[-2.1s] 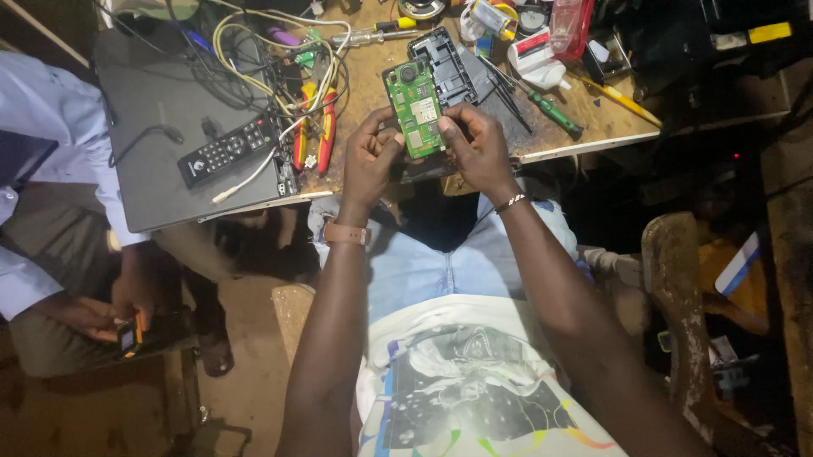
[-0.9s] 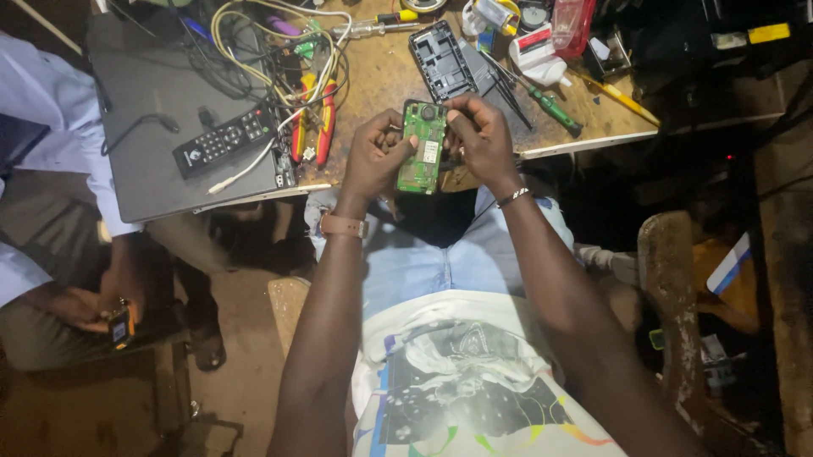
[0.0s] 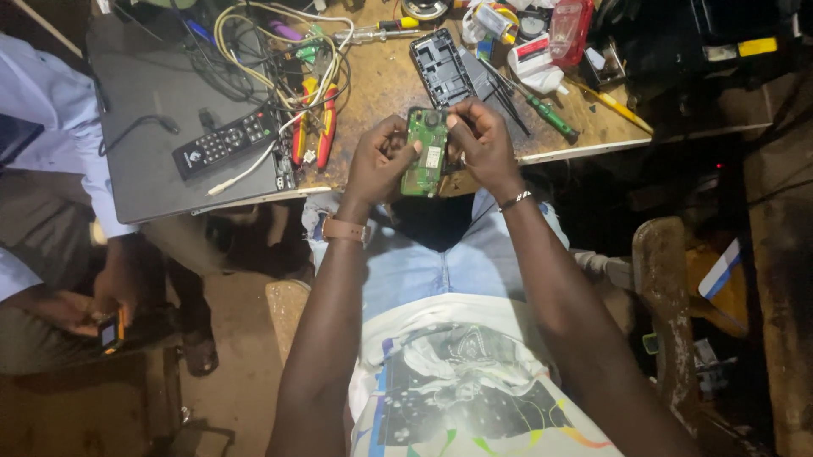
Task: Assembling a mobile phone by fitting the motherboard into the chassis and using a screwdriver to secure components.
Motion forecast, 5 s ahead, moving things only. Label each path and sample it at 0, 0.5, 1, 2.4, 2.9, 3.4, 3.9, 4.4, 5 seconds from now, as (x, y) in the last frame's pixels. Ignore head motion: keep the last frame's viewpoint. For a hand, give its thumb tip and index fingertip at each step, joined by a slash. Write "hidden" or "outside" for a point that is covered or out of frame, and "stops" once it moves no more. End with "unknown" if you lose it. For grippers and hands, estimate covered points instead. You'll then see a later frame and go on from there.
green phone motherboard: (426, 152) (384, 123) (405, 119) (409, 107) stops
black phone chassis frame: (442, 70) (442, 70) (441, 73) (467, 104) (465, 104) (466, 101) (459, 82) (374, 100) (360, 115)
black phone back cover: (476, 76) (476, 76) (476, 76) (476, 76) (476, 76) (476, 76) (484, 97) (461, 86) (457, 83)
left hand: (421, 144)/(416, 137) (391, 131)/(370, 95) (416, 130)/(391, 92) (446, 128)/(458, 89) (452, 125)/(446, 94) (452, 123)/(444, 100) (454, 109)/(439, 90) (355, 94)/(381, 91) (337, 118)/(348, 105)
right hand: (449, 120)/(444, 116) (440, 135)/(433, 128) (462, 107)/(468, 82) (469, 132)/(490, 83) (466, 132)/(483, 85) (469, 133)/(482, 92) (467, 129)/(518, 64) (459, 124)/(514, 68) (469, 132)/(488, 102)

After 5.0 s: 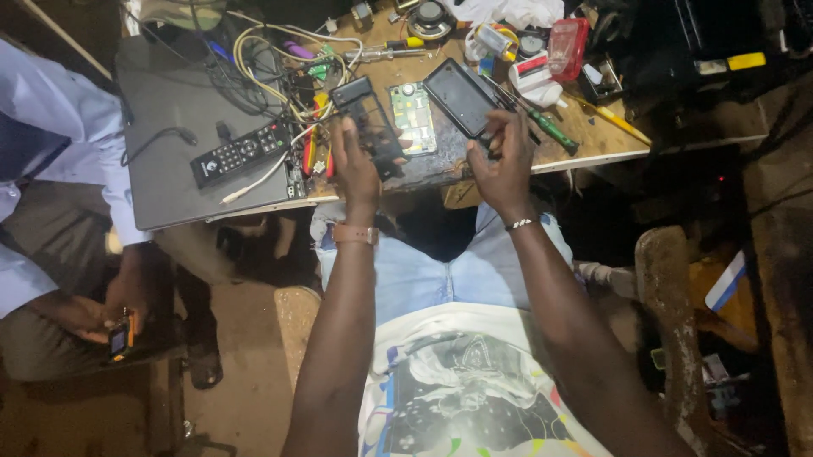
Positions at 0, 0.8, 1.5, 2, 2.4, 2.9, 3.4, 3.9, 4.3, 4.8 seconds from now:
black phone chassis frame: (368, 124) (386, 123) (390, 118) (380, 117) (403, 119) (411, 113) stops
left hand: (347, 126)/(357, 115) (374, 127)/(375, 109) (392, 131)/(362, 93) (378, 122)/(348, 90) (403, 129)/(378, 90) (427, 139)/(412, 114) (396, 134)/(395, 119) (384, 132)/(389, 128) (364, 133)/(369, 125) (366, 130)/(366, 122)
right hand: (472, 140)/(490, 112) (453, 157)/(450, 137) (454, 154)/(448, 132) (436, 150)/(439, 131) (436, 153)/(436, 133) (437, 158)/(437, 131) (433, 161)/(434, 132) (429, 145)/(437, 132) (398, 160)/(443, 127) (403, 155)/(452, 129)

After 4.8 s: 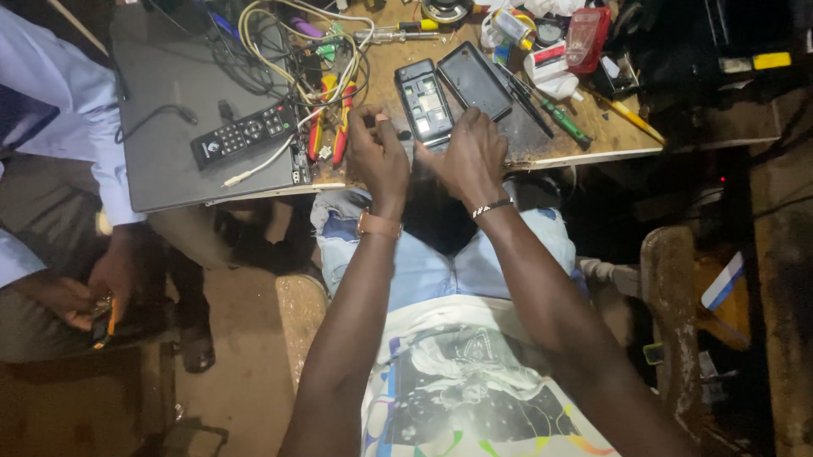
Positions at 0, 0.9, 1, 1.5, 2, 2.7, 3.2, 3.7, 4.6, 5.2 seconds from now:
green phone motherboard: (426, 102) (429, 124) (427, 122) (429, 123) (424, 124) (434, 155) (436, 162) hidden hidden hidden
black phone chassis frame: (424, 102) (424, 120) (423, 119) (425, 121) (420, 122) (432, 152) (435, 158) (442, 145) (461, 137) (459, 136)
left hand: (379, 119)/(379, 110) (424, 119)/(412, 97) (422, 121)/(410, 99) (412, 117)/(406, 93) (390, 108)/(397, 95) (428, 125)/(437, 97) (423, 116)/(435, 133) (430, 119)/(436, 133) (435, 128)/(443, 128) (431, 128)/(442, 131)
right hand: (414, 146)/(466, 121) (418, 170)/(459, 125) (421, 163)/(457, 125) (424, 161)/(457, 117) (464, 119)/(462, 102) (462, 104)/(453, 133) (451, 115)/(458, 150) (474, 106)/(465, 141) (482, 109)/(478, 124) (468, 113)/(467, 128)

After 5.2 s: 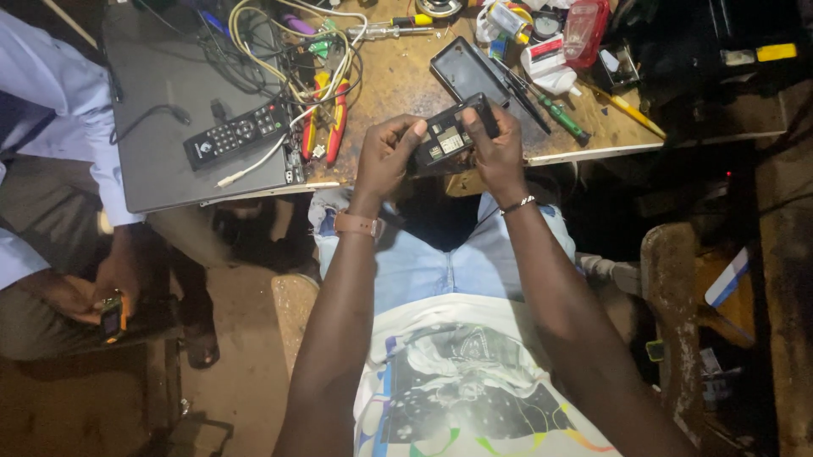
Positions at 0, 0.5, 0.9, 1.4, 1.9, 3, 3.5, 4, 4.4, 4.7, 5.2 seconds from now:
black phone chassis frame: (452, 132) (454, 125) (457, 117) (456, 112) (449, 120) (446, 128) (431, 119) (435, 116) (438, 120) (437, 125) (437, 127)
left hand: (423, 125)/(435, 127) (418, 115)/(428, 125) (424, 118)/(430, 122) (419, 123)/(419, 132) (392, 108)/(412, 121) (432, 125)/(424, 133) (414, 114)/(413, 110) (404, 113)/(407, 110) (415, 118)/(414, 114) (419, 120)/(417, 116) (414, 113)/(417, 118)
right hand: (462, 109)/(461, 124) (480, 106)/(477, 117) (485, 96)/(481, 107) (447, 134)/(463, 124) (440, 141)/(452, 130) (458, 116)/(462, 133) (447, 128)/(451, 126) (440, 130)/(444, 139) (448, 126)/(448, 151) (482, 99)/(460, 139) (488, 111)/(474, 141)

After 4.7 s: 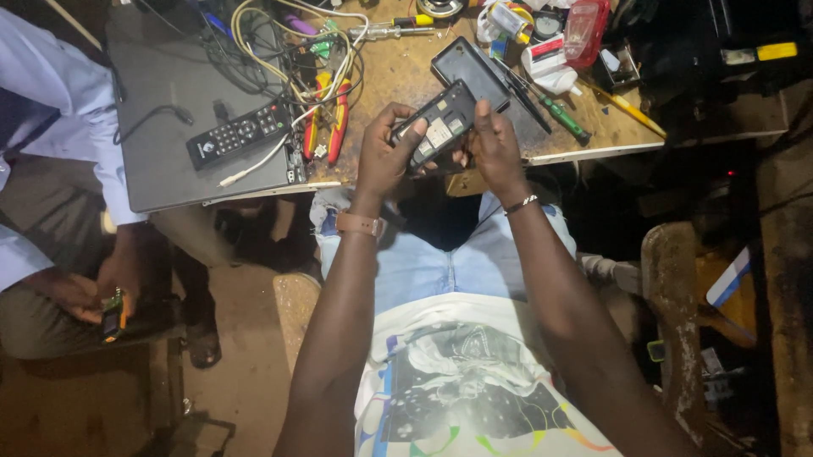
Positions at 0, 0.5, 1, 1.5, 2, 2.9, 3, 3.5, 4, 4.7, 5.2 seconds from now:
black phone chassis frame: (437, 126) (437, 128) (439, 123) (446, 109) (440, 115) (441, 121) (441, 121) (436, 124) (436, 124) (438, 109) (438, 118)
left hand: (420, 121)/(417, 117) (414, 114)/(417, 119) (426, 124)/(420, 95) (429, 130)/(418, 86) (410, 118)/(408, 97) (427, 134)/(429, 112) (428, 136)/(429, 114) (422, 129)/(425, 113) (408, 117)/(414, 94) (412, 121)/(395, 79) (384, 109)/(398, 96)
right hand: (482, 100)/(460, 140) (488, 112)/(475, 142) (489, 106)/(470, 144) (495, 98)/(461, 115) (472, 110)/(457, 123) (455, 123)/(460, 111) (456, 123)/(459, 110) (464, 117)/(455, 104) (475, 110)/(456, 97) (471, 108)/(470, 88) (483, 108)/(468, 90)

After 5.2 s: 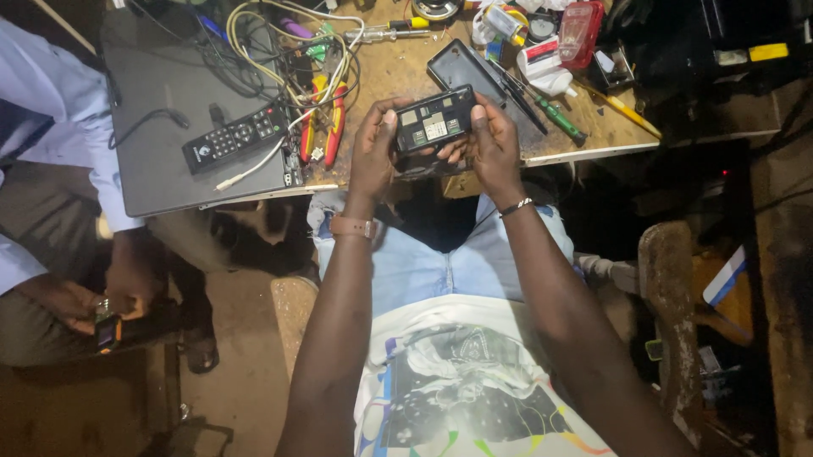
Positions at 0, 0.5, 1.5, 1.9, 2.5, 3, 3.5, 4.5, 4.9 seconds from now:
black phone chassis frame: (434, 121) (436, 131) (390, 126) (391, 129) (390, 128) (393, 127) (393, 129) (400, 140) (405, 147)
green-handled screwdriver: (547, 108) (547, 108) (549, 106) (557, 109) (526, 93) (522, 98) (517, 101) (511, 118) (450, 128)
left hand: (380, 112)/(394, 99) (431, 137)/(429, 119) (385, 114)/(369, 82) (366, 104)/(374, 85) (367, 104)/(373, 79) (378, 105)/(376, 79) (386, 111)/(377, 81) (372, 102)/(411, 88) (378, 105)/(418, 98)
right hand: (479, 111)/(464, 93) (450, 121)/(454, 99) (568, 120)/(574, 111) (576, 123)/(577, 117) (557, 81)/(556, 79) (543, 85)/(545, 92) (538, 89)/(538, 97) (533, 111)/(535, 117) (468, 133)/(461, 117)

